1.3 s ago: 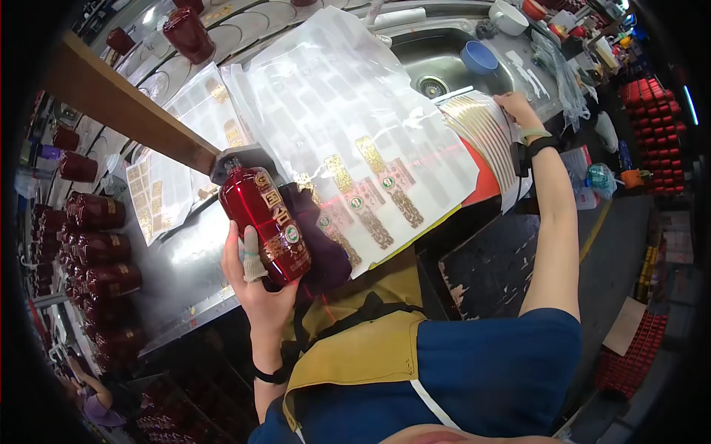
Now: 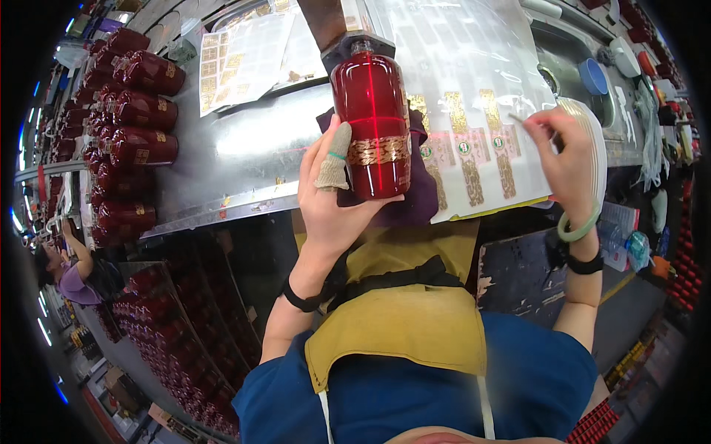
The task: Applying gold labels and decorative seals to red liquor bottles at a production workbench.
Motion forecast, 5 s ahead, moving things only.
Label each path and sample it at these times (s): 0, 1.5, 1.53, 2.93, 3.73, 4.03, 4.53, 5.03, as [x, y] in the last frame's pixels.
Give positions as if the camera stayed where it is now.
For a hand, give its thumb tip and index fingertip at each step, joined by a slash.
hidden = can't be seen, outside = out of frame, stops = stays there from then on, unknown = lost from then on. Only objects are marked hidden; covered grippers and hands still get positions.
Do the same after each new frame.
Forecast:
thin gold strip: [518, 120] [386, 194] [386, 194] [394, 193] stops
dark green scraper card: [558, 142] [439, 199] [439, 199] [444, 197] [459, 195] stops
right hand: [532, 126]/[534, 122] [399, 192]/[410, 192] [399, 191]/[410, 192] [405, 194]/[417, 191] [420, 192]/[431, 189] [418, 189]/[429, 186] [414, 191]/[426, 190] [420, 187]/[430, 186]

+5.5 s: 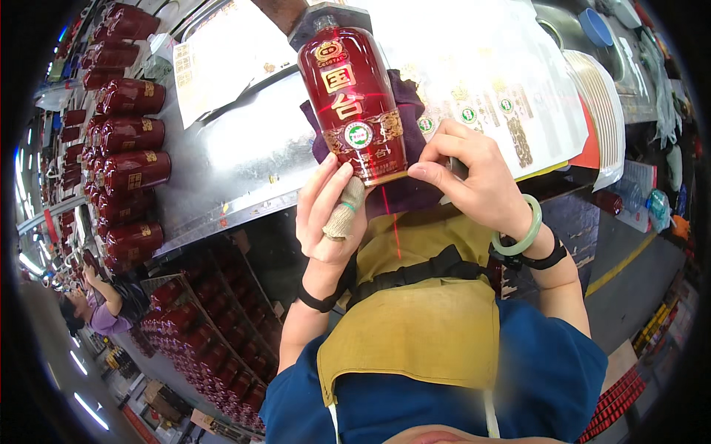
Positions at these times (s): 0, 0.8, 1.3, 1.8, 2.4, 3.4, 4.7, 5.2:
thin gold strip: [388, 179] [389, 178] [403, 170] [393, 176] [386, 178] [391, 176] [398, 172] [380, 180]
dark green scraper card: [458, 168] [459, 166] [454, 161] [458, 167] [455, 167] [454, 165] [456, 156] [433, 167]
left hand: [364, 176]/[353, 170] [359, 177]/[355, 174] [379, 177]/[380, 175] [363, 181]/[365, 175] [356, 177]/[348, 170] [362, 182]/[362, 172] [373, 176]/[373, 171] [359, 175]/[347, 163]
right hand: [414, 171]/[432, 167] [414, 172]/[433, 167] [413, 166]/[430, 162] [414, 172]/[429, 168] [411, 172]/[426, 166] [409, 169]/[425, 164] [413, 160]/[426, 158] [388, 168]/[409, 160]

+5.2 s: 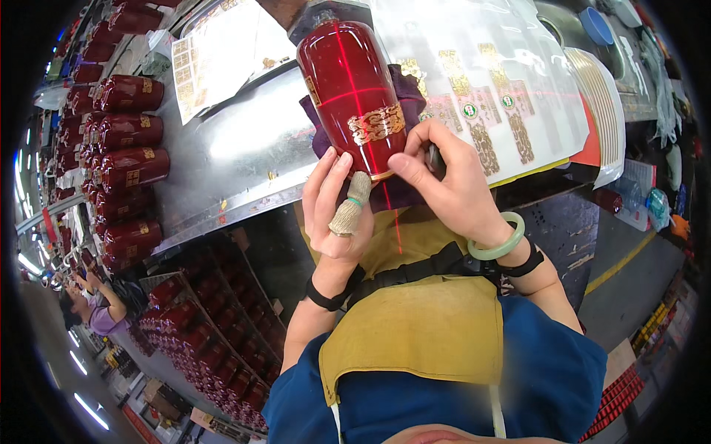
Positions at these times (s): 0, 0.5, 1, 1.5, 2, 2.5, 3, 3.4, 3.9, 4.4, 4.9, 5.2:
red liquor bottle: [352, 97] [352, 96] [352, 97] [353, 97] [350, 98] [347, 100] [350, 95] [349, 97] [351, 98] [358, 98] [546, 237] [577, 246]
thin gold strip: [381, 175] [376, 177] [384, 174] [382, 173] [374, 174] [366, 176] [372, 175] [377, 174] [374, 173] [374, 171] [488, 291] hidden
dark green scraper card: [435, 162] [432, 161] [433, 161] [446, 158] [412, 185] [416, 182] [415, 184] [416, 183] [432, 174] [458, 143] [564, 130] [601, 270]
left hand: [360, 171]/[348, 158] [358, 172]/[353, 165] [364, 174]/[345, 156] [390, 174]/[394, 153] [369, 167]/[344, 126] [357, 168]/[330, 132] [368, 171]/[377, 139] [354, 166]/[337, 134] [350, 176]/[327, 144] [295, 79]/[300, 69] [495, 211]/[469, 129] [554, 257]/[586, 187]
right hand: [390, 163]/[410, 155] [390, 167]/[411, 160] [398, 155]/[412, 156] [450, 135]/[444, 118] [408, 160]/[410, 151] [414, 157]/[416, 150] [411, 158]/[413, 152] [418, 157]/[420, 150] [424, 155]/[430, 149] [459, 121]/[452, 113] [539, 146]/[540, 125] [597, 254]/[598, 249]

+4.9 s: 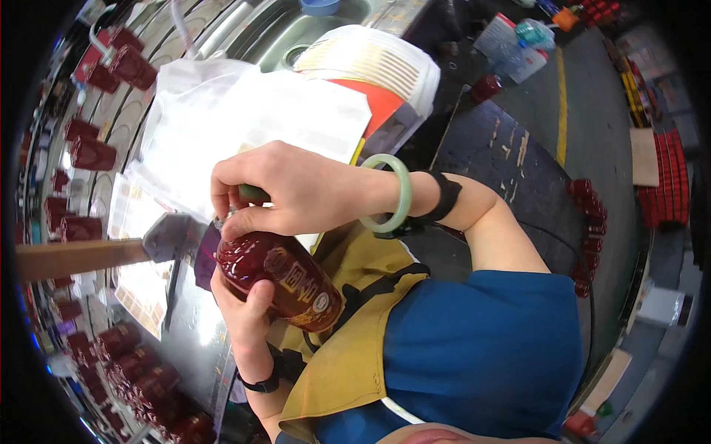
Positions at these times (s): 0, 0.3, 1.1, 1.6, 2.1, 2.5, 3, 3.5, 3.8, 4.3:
red liquor bottle: [280, 277] [424, 192] [503, 108] hidden hidden hidden hidden hidden [495, 112] [495, 112]
red liquor bottle: hidden hidden hidden hidden hidden hidden hidden [176, 359] [224, 298] [224, 271]
dark green scraper card: [252, 193] [475, 175] [488, 127] [490, 116] [458, 81] [432, 81] [344, 90] [285, 215] [262, 277] [271, 254]
left hand: [269, 281]/[249, 235] [404, 228]/[367, 156] [146, 320]/[137, 307] [169, 359]/[160, 352] [130, 432]/[127, 434] [141, 406]/[138, 411] unknown
right hand: [235, 235]/[235, 216] [449, 174]/[452, 166] [511, 102]/[513, 102] [487, 120]/[490, 108] [455, 86]/[460, 71] [474, 101]/[480, 84] [318, 82]/[307, 55] [233, 351]/[156, 313] [280, 320]/[211, 259] [282, 298]/[221, 237]

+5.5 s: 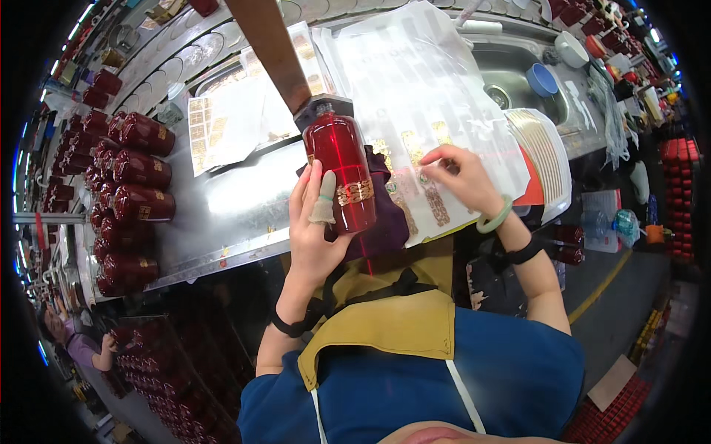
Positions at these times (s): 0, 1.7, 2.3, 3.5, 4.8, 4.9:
thin gold strip: hidden [472, 141] [369, 238] [363, 229] stops
dark green scraper card: [451, 168] [516, 150] [423, 230] [410, 225] stops
left hand: [351, 221]/[332, 173] [354, 224]/[315, 182] [361, 228]/[319, 184] [348, 230]/[318, 191] [347, 240]/[339, 224] [351, 239]/[354, 229]
right hand: [427, 172]/[425, 160] [495, 147]/[488, 145] [393, 228]/[392, 226] [376, 225]/[386, 224] stops

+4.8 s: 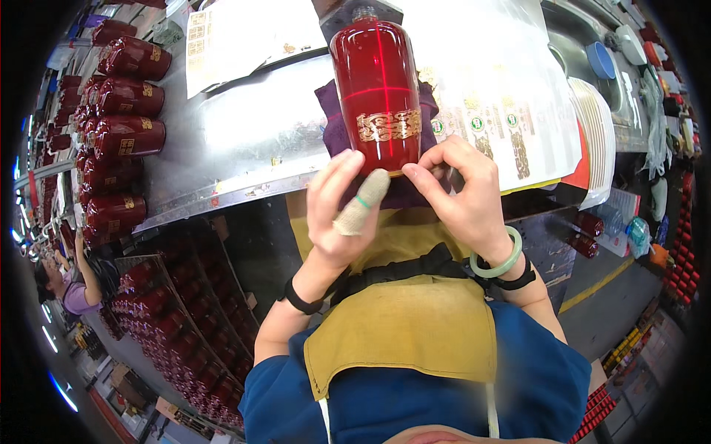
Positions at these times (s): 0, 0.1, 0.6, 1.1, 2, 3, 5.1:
dark green scraper card: [453, 179] [453, 178] [451, 179] [475, 172] [479, 178] [480, 176] [472, 179]
left hand: [372, 185]/[367, 164] [378, 185]/[385, 173] [375, 175]/[377, 168] [366, 172]/[373, 160] [372, 168]/[340, 118] [371, 168]/[338, 119] [368, 165]/[362, 153]
right hand: [410, 169]/[425, 172] [410, 169]/[425, 172] [410, 168]/[426, 170] [435, 167]/[444, 164] [432, 176]/[442, 171] [433, 174]/[443, 170] [427, 172]/[438, 168]

